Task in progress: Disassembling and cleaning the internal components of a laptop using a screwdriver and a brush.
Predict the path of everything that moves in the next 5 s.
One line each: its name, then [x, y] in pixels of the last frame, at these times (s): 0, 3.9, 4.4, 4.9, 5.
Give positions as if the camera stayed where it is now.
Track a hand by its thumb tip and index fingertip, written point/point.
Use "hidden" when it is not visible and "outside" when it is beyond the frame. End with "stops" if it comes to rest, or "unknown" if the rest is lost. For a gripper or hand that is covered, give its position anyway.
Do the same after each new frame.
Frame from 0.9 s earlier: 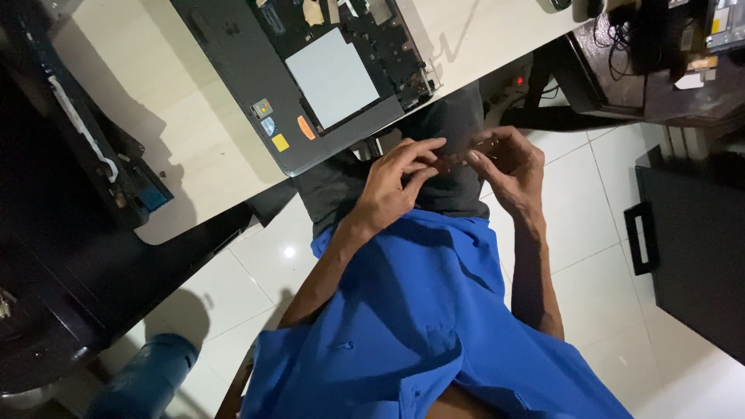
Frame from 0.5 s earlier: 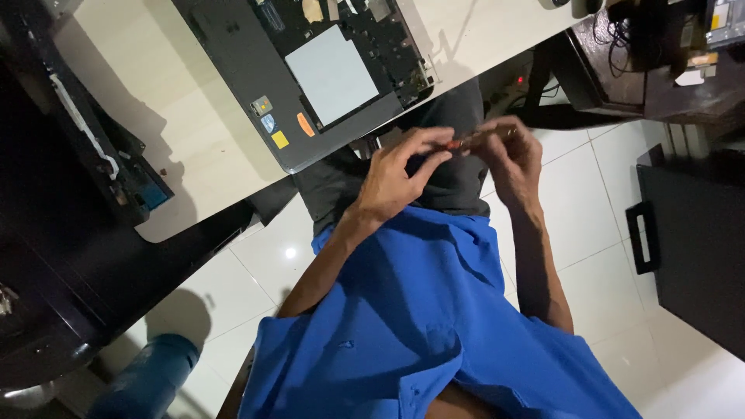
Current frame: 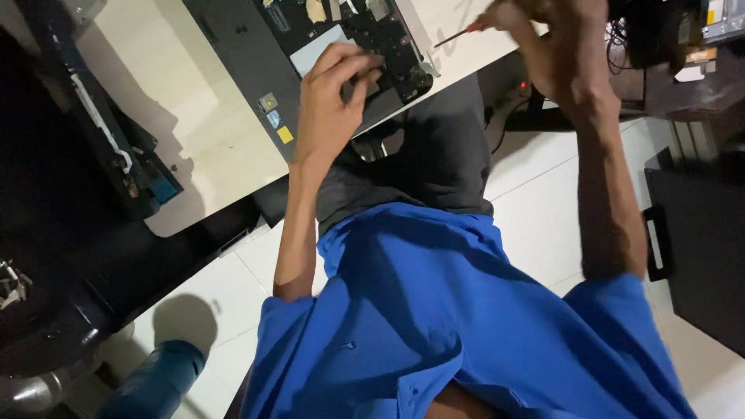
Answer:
small red-collared screwdriver: [475, 27] hidden hidden [435, 42] [438, 42]
left hand: [373, 69]/[383, 60] [424, 68]/[420, 63] [418, 63]/[421, 61] [412, 51]/[419, 49] [414, 55]/[419, 48]

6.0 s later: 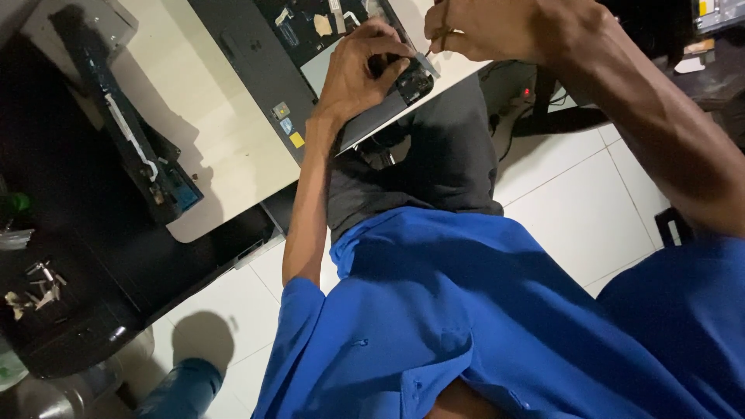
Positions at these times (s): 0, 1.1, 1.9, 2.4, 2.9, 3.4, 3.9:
small red-collared screwdriver: [430, 49] [431, 47] [459, 44] [454, 54] [438, 51] stops
right hand: [439, 41]/[437, 30] [436, 41]/[433, 36] [458, 52]/[452, 43] [452, 57]/[450, 48] [442, 53]/[443, 44] stops

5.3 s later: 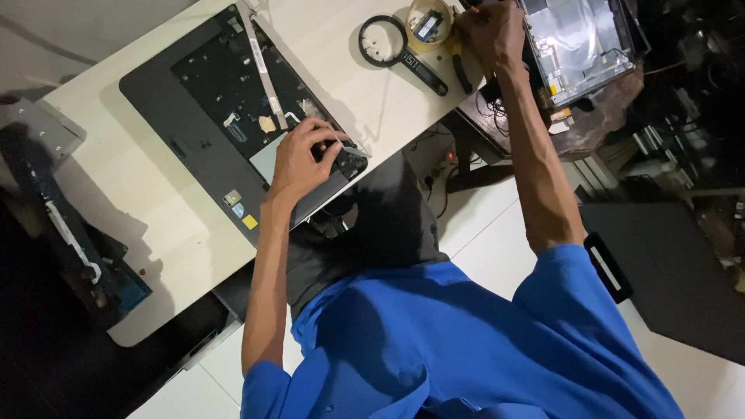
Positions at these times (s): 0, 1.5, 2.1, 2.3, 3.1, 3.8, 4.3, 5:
small red-collared screwdriver: [473, 9] hidden [472, 5] [455, 17] [359, 84] [352, 100] [364, 109] [374, 113]
left hand: [340, 143]/[348, 141] [343, 141]/[351, 136] [341, 141]/[352, 136] [341, 139]/[350, 134] [337, 99]/[337, 87] [325, 98]/[327, 90] [343, 110]/[343, 100] [343, 117]/[345, 111]
right hand: [461, 15]/[466, 17] [480, 19]/[477, 22] [476, 3]/[477, 5] [481, 3]/[485, 5] [335, 88]/[351, 112] [338, 103]/[340, 105] [353, 108]/[346, 107] [363, 113]/[368, 120]

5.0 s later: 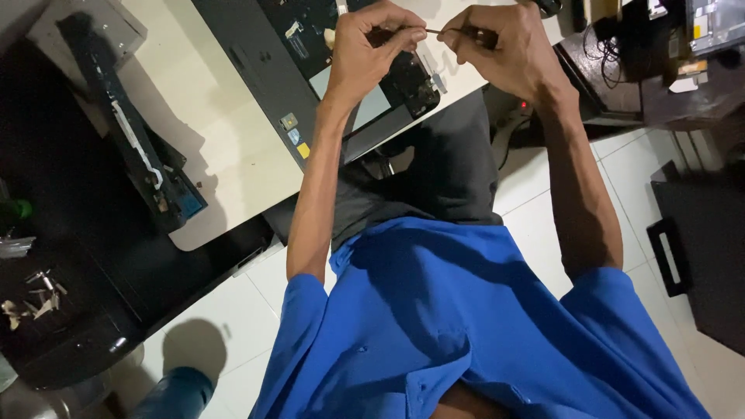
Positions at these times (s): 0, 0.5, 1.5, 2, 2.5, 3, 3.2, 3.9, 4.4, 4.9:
small red-collared screwdriver: [459, 35] [465, 32] [448, 47] [448, 43] [457, 45] [456, 42] [456, 41] [426, 48] [425, 53] [430, 43]
left hand: [421, 36]/[424, 28] [413, 32]/[417, 23] [432, 56]/[436, 42] [440, 73]/[443, 63] [438, 72]/[431, 73] [435, 64]/[435, 57] [435, 59]/[435, 54] [428, 79]/[422, 76] [427, 79]/[423, 83] [429, 76]/[430, 70]
right hand: [444, 34]/[449, 44] [456, 32]/[455, 28] [446, 40]/[453, 26] [450, 24]/[448, 28] [470, 14]/outside [472, 16]/outside [472, 8]/[461, 13] [422, 31]/[429, 32] [416, 44]/[422, 30] [420, 47]/[429, 36]

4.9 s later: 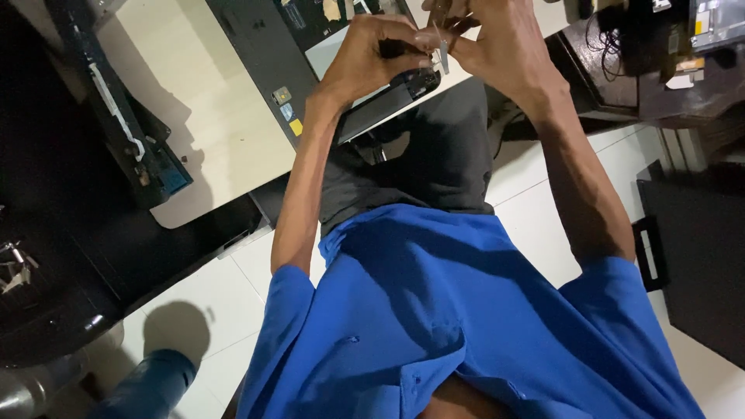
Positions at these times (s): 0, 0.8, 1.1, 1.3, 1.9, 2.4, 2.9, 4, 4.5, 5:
small red-collared screwdriver: [436, 23] [436, 20] [437, 16] [439, 14] [438, 15] [439, 13] [457, 7] [500, 5] [525, 20] [536, 58]
left hand: [434, 60]/[435, 53] [432, 54]/[432, 52] [431, 52]/[431, 52] [432, 51]/[432, 51] [431, 52]/[429, 54] [432, 50]/[432, 51] [425, 50]/[431, 43] [431, 2]/[435, 2] outside outside
right hand: [426, 27]/[437, 15] [417, 41]/[432, 12] [421, 33]/[434, 10] [420, 33]/[437, 9] [418, 37]/[434, 9] [422, 28]/[437, 7] outside [524, 5]/outside [549, 28]/[545, 30] [569, 56]/[552, 51]

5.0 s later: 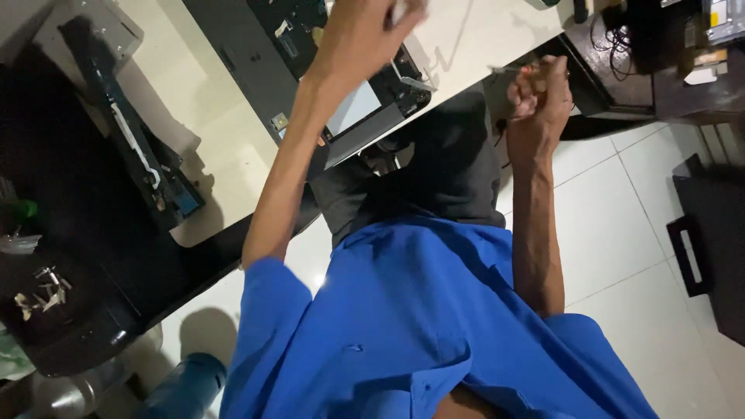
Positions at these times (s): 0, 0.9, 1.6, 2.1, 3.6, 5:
small red-collared screwdriver: [526, 71] [453, 100] [453, 102] [448, 124] [389, 200] [432, 124]
opened black laptop base: [298, 54] [302, 58] [303, 60] [308, 75] [295, 76] hidden
left hand: [412, 21]/[407, 19] [378, 137]/[367, 116] [376, 136]/[368, 118] [368, 148]/[360, 130] [267, 132]/[215, 107] unknown
right hand: [559, 68]/[543, 63] [434, 92]/[435, 90] [429, 92]/[434, 91] [424, 111]/[429, 110] [375, 196]/[366, 195] [411, 128]/[408, 112]

